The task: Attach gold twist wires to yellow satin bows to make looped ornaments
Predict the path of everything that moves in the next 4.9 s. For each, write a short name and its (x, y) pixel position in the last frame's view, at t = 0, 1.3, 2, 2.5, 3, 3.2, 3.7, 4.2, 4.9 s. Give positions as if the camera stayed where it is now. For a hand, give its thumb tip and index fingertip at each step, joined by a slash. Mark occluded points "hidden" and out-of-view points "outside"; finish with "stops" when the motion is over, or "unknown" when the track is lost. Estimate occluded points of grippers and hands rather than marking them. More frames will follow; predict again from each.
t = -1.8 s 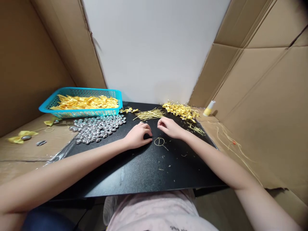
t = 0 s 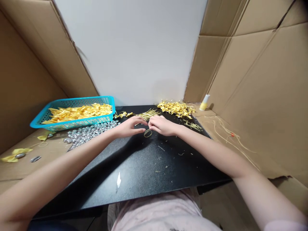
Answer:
thin gold twist wire: (148, 133) (150, 134) (149, 122) (155, 112) (133, 119) (131, 134) (136, 124) (144, 142) (153, 134)
left hand: (145, 130)/(147, 128) (153, 131)/(155, 133) (140, 107)/(140, 108) (144, 102)/(142, 105) (121, 113)/(120, 113) (116, 119)/(116, 121) (124, 121)/(126, 124) (124, 147)/(127, 150) (149, 130)/(150, 136)
right hand: (149, 128)/(151, 130) (150, 125)/(153, 129) (156, 119)/(152, 124) (144, 110)/(142, 108) (161, 129)/(160, 131) (166, 135)/(164, 137) (134, 128)/(133, 132) (160, 141)/(161, 144) (154, 134)/(154, 137)

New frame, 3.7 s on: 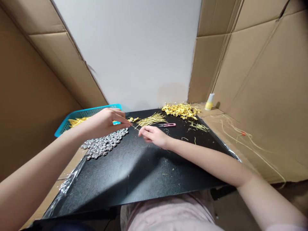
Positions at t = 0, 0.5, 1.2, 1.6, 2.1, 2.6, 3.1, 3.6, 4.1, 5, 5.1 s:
thin gold twist wire: (138, 130) (149, 145) (156, 137) (158, 139) (161, 144) (155, 144) (154, 148) (153, 149) (152, 148) (155, 140) (155, 140)
left hand: (130, 127)/(131, 129) (132, 151)/(135, 153) (154, 133)/(156, 139) (158, 140)/(159, 139) (160, 144)/(160, 147) (155, 140)/(155, 145) (153, 143)/(152, 148) (155, 145)/(154, 151) (155, 143)/(153, 148) (154, 137)/(153, 144) (154, 136)/(153, 144)
right hand: (140, 132)/(139, 136) (165, 143)/(166, 146) (159, 137)/(159, 140) (159, 140)/(160, 142) (159, 140)/(158, 138) (157, 143)/(159, 144) (157, 141)/(159, 144) (157, 141)/(158, 143) (158, 143)/(157, 144) (156, 143)/(156, 143) (155, 144)/(155, 143)

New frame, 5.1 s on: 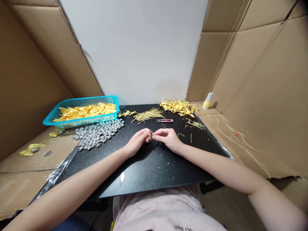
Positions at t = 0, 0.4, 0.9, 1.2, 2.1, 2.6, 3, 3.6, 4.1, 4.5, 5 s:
thin gold twist wire: (152, 134) (152, 136) (153, 134) (159, 133) (158, 140) (156, 136) (153, 134) (151, 130) (149, 127) (150, 129) (149, 130)
left hand: (151, 130)/(149, 138) (150, 131)/(148, 138) (150, 129)/(150, 138) (152, 132)/(148, 140) (157, 141)/(158, 143) (153, 136)/(153, 141) (152, 136)/(152, 140) (150, 131)/(151, 135) (147, 128)/(149, 131) (148, 132)/(147, 137) (147, 132)/(145, 137)
right hand: (152, 138)/(152, 137) (155, 137)/(151, 138) (154, 134)/(156, 129) (158, 135)/(160, 132) (158, 136)/(158, 139) (157, 135)/(158, 136) (154, 135)/(152, 136) (154, 136)/(151, 134) (150, 145)/(150, 128) (155, 135)/(150, 128) (154, 134)/(149, 131)

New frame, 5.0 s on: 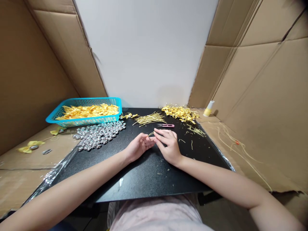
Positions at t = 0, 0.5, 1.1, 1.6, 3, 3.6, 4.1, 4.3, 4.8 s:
right hand: (156, 139)/(152, 135) (154, 141)/(151, 134) (154, 141)/(152, 134) (155, 140)/(151, 134) (155, 144)/(152, 132) (155, 143)/(151, 135) (154, 144)/(150, 144) (156, 141)/(152, 141) (156, 141)/(152, 139)

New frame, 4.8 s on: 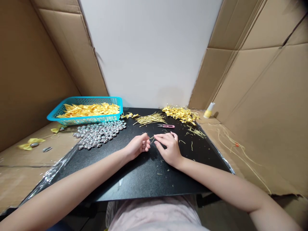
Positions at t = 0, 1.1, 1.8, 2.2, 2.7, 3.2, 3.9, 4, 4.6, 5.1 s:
thin gold twist wire: (153, 139) (151, 142) (153, 141) (152, 143) (153, 144) (155, 147) (157, 143) stops
left hand: (149, 139)/(148, 142) (151, 141)/(142, 145) (151, 141)/(143, 145) (153, 142)/(144, 146) (153, 143)/(145, 147) (155, 142)/(148, 149) (153, 142)/(155, 146) (154, 142)/(156, 145) (152, 145)/(156, 146) (154, 151)/(154, 154)
right hand: (156, 142)/(152, 139) (152, 146)/(151, 144) (152, 144)/(154, 143) (151, 146)/(153, 145) (151, 146)/(153, 145) (154, 145)/(157, 146) (158, 139)/(158, 139) (158, 138)/(159, 139) (160, 134)/(161, 134) (159, 136)/(159, 137)

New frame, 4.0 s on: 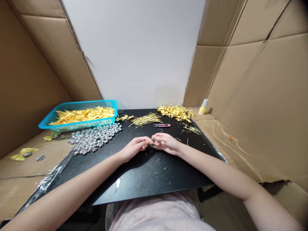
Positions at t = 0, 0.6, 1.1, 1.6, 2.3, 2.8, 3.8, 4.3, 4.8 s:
thin gold twist wire: (153, 144) (156, 141) (154, 142) (155, 142) (154, 142) (154, 144) (154, 148) (154, 154) (153, 155)
left hand: (150, 142)/(152, 145) (148, 146)/(152, 146) (150, 151)/(150, 154) (153, 146)/(150, 151) (151, 147)/(149, 153) (147, 150)/(144, 155) (151, 151)/(148, 155) (155, 147)/(153, 149) (155, 144)/(155, 145)

